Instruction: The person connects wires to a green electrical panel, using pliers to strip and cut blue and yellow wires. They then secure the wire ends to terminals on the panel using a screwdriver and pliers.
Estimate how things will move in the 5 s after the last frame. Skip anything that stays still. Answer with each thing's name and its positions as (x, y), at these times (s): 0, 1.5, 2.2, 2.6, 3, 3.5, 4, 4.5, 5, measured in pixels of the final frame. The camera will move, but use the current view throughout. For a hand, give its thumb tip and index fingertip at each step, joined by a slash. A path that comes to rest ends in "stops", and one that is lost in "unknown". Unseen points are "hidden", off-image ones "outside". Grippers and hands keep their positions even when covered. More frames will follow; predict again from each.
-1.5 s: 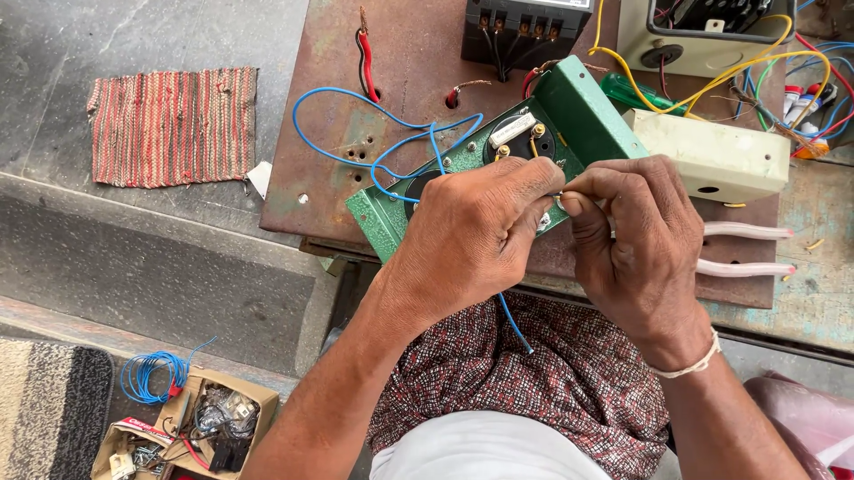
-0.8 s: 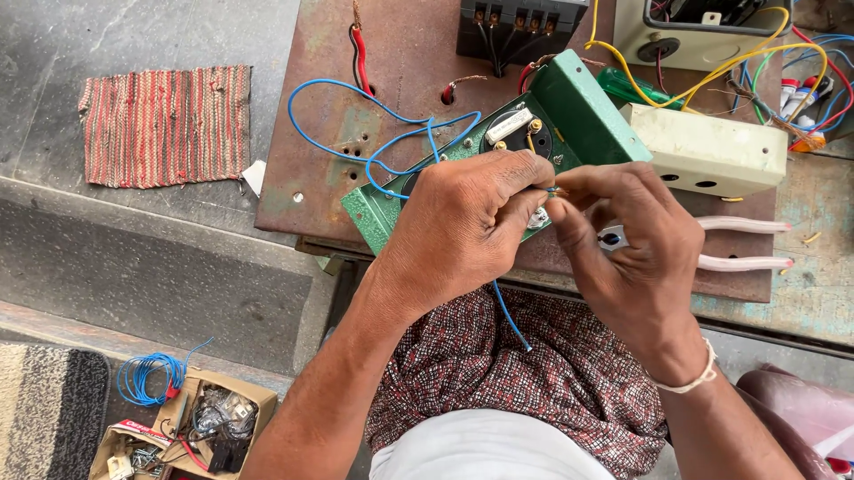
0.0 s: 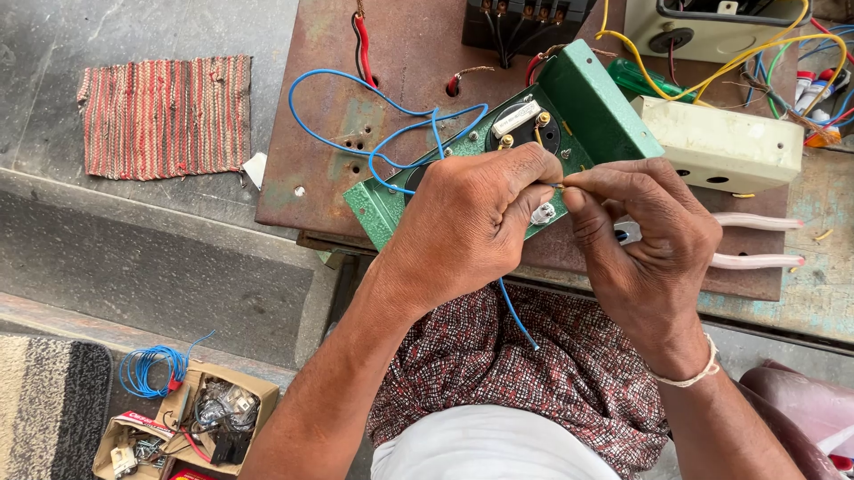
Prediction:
pliers with pale pink handles: (718, 239) (718, 239) (718, 239) (718, 239) (718, 239) (659, 246) (697, 281) (669, 217) (672, 218)
left hand: (550, 192)/(550, 180) (547, 188)/(551, 182) (543, 184)/(544, 176) (544, 189)/(549, 180) (547, 183)/(554, 166) (542, 183)/(552, 167) (542, 190)/(554, 176) (541, 191)/(550, 183) (530, 190)/(540, 189)
right hand: (567, 193)/(577, 183) (619, 183)/(575, 189) (611, 178)/(563, 214) (565, 188)/(567, 190) (627, 221)/(640, 210) (690, 293)/(693, 226) (687, 333)/(677, 279) (692, 250)/(700, 181) unknown

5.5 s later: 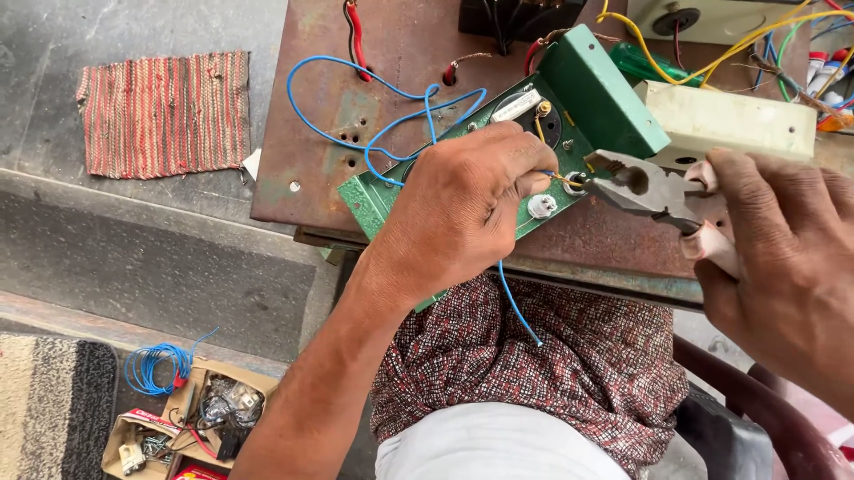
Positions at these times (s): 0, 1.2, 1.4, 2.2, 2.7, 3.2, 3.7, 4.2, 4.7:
pliers with pale pink handles: (678, 203) (671, 213) (660, 209) (685, 250) (654, 215) (665, 274) (653, 218) (649, 247) (658, 249)
right hand: (709, 244)/(719, 151) (699, 256)/(697, 164) (688, 242)/(701, 156) (698, 306)/(668, 244) (682, 249)/(698, 172) (683, 330)/(645, 304) (674, 262)/(691, 175) (668, 290)/(676, 249) (672, 288)/(666, 213)

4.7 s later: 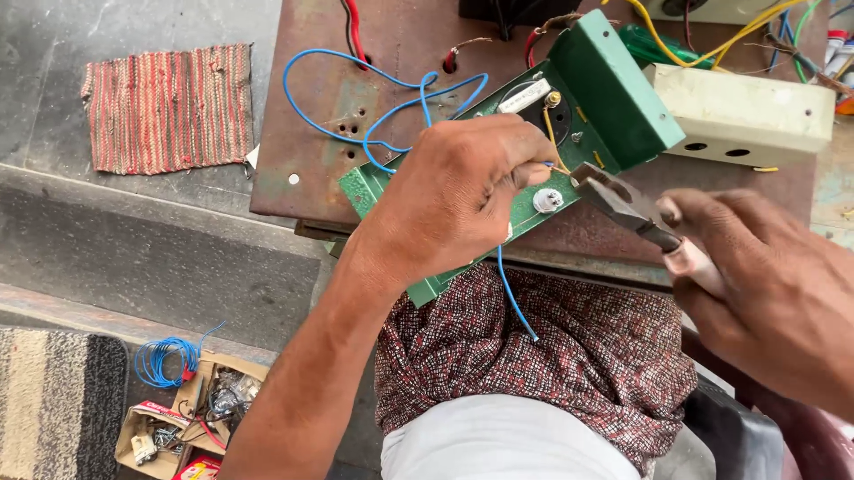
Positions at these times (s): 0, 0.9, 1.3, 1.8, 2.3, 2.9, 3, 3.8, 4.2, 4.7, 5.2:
pliers with pale pink handles: (667, 240) (672, 269) (667, 221) (663, 213) (689, 256) (677, 226) (689, 246) stops
green-handled screwdriver with yellow shaft: (657, 49) (657, 49) (657, 49) (657, 49) (657, 49) (657, 49) (657, 49) (657, 49) (654, 22) outside outside
green metal electrical panel: (536, 119) (536, 119) (536, 119) (536, 119) (536, 119) (532, 140) (534, 140) (535, 133) (518, 131) (506, 127) (501, 127)
long blue wire: (395, 83) (395, 82) (397, 85) (401, 80) (403, 83) (386, 55) stops
short yellow wire: hidden hidden hidden hidden (512, 136) (489, 132) stops
left hand: (542, 173)/(551, 161) (547, 168)/(559, 158) (540, 175)/(549, 160) (536, 174)/(554, 158) (504, 214)/(550, 180) (496, 234)/(518, 198) (489, 229)/(512, 200) (492, 227)/(522, 203) (486, 257)/(504, 191) (463, 249)/(486, 177) (484, 214)/(496, 162)
right hand: (683, 280)/(676, 202) (689, 323)/(653, 297) (688, 265)/(690, 174) (676, 248)/(701, 183) (691, 295)/(686, 249) (702, 252)/(697, 178) (632, 267)/(634, 218) (743, 51)/(738, 38) (676, 36)/(685, 10) (750, 9)/outside outside/(801, 46)

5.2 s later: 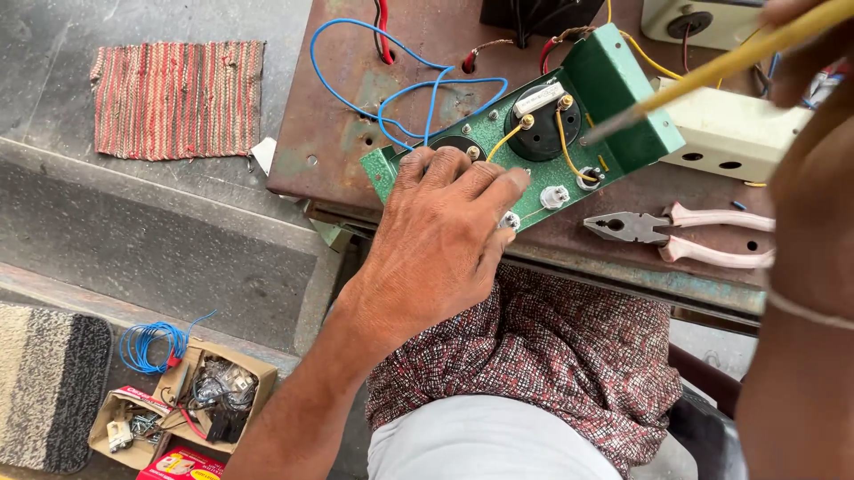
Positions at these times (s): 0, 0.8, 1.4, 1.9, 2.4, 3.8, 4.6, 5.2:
green-handled screwdriver with yellow shaft: (761, 47) (587, 92) (584, 116) (594, 134) (598, 140) (593, 143) (593, 143) (661, 150)
green metal electrical panel: (539, 141) (517, 142) (512, 140) (512, 137) (509, 136) (511, 137) (511, 136) (532, 149)
long blue wire: (419, 61) (421, 68) (421, 70) (423, 72) (424, 74) (431, 82) (431, 85) (437, 88)
left hand: (505, 228)/(521, 180) (525, 198)/(523, 194) (517, 198)/(518, 191) (511, 200)/(512, 202) (527, 201)/(524, 194) (533, 205)/(526, 189) (534, 197)/(524, 186) (497, 213)/(523, 174)
right hand: (841, 87)/(791, 97) (551, 144)/(561, 116) (543, 161)/(557, 135) (524, 175)/(545, 155) (533, 182)/(541, 149) (526, 180)/(546, 144) (537, 188)/(566, 113) (588, 171)/(605, 97)

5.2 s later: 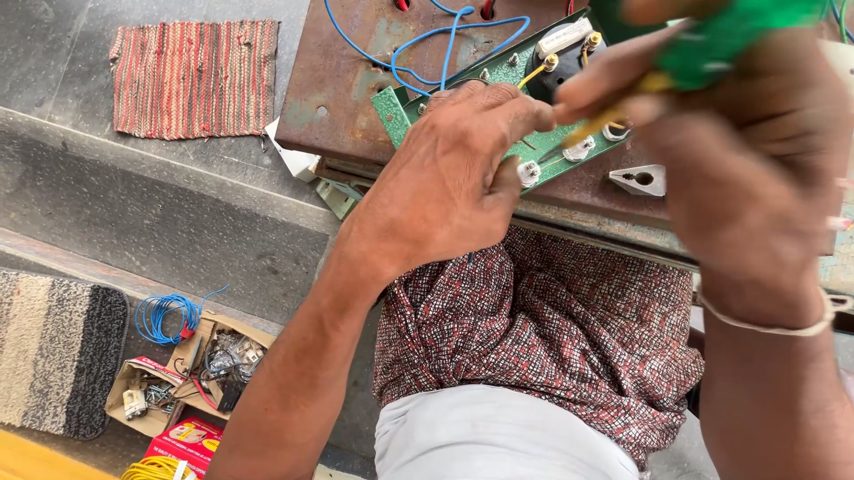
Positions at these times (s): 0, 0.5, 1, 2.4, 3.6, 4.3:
green-handled screwdriver with yellow shaft: (694, 60) (567, 149) (558, 155) (672, 106) (776, 148) (776, 148)
green metal electrical panel: (547, 96) (551, 97) (551, 101) (559, 113) (578, 99) (552, 113)
long blue wire: (440, 16) (435, 28) (435, 34) (434, 35) (437, 11) (407, 50)
short yellow wire: (531, 76) (527, 82) (523, 90) (534, 90) hidden (555, 102)
left hand: (509, 170)/(537, 125) (502, 155)/(516, 128) (494, 165)/(525, 131) (520, 141)/(544, 127) (553, 120)/(564, 77) (519, 187)/(522, 157)
right hand: (608, 106)/(629, 17) (530, 180)/(555, 130) (538, 185)/(543, 133) (644, 122)/(663, 67) (568, 131)/(577, 110) (569, 168)/(555, 152)

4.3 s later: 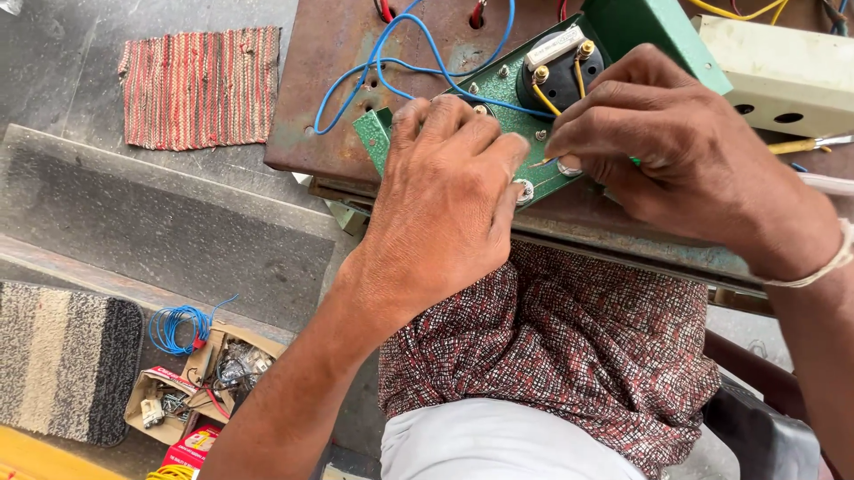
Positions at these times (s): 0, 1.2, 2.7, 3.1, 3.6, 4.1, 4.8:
short yellow wire: (546, 101) (547, 99) (546, 92) (545, 93) (544, 95) (542, 96) (543, 162)
left hand: (517, 187)/(520, 157) (516, 197)/(514, 172) (502, 190)/(516, 170) stops
right hand: (571, 166)/(554, 150) (573, 189)/(556, 165) (563, 183)/(541, 154) (561, 186)/(541, 154) (563, 183)/(542, 153) (560, 180)/(535, 144) (558, 178)/(538, 105)

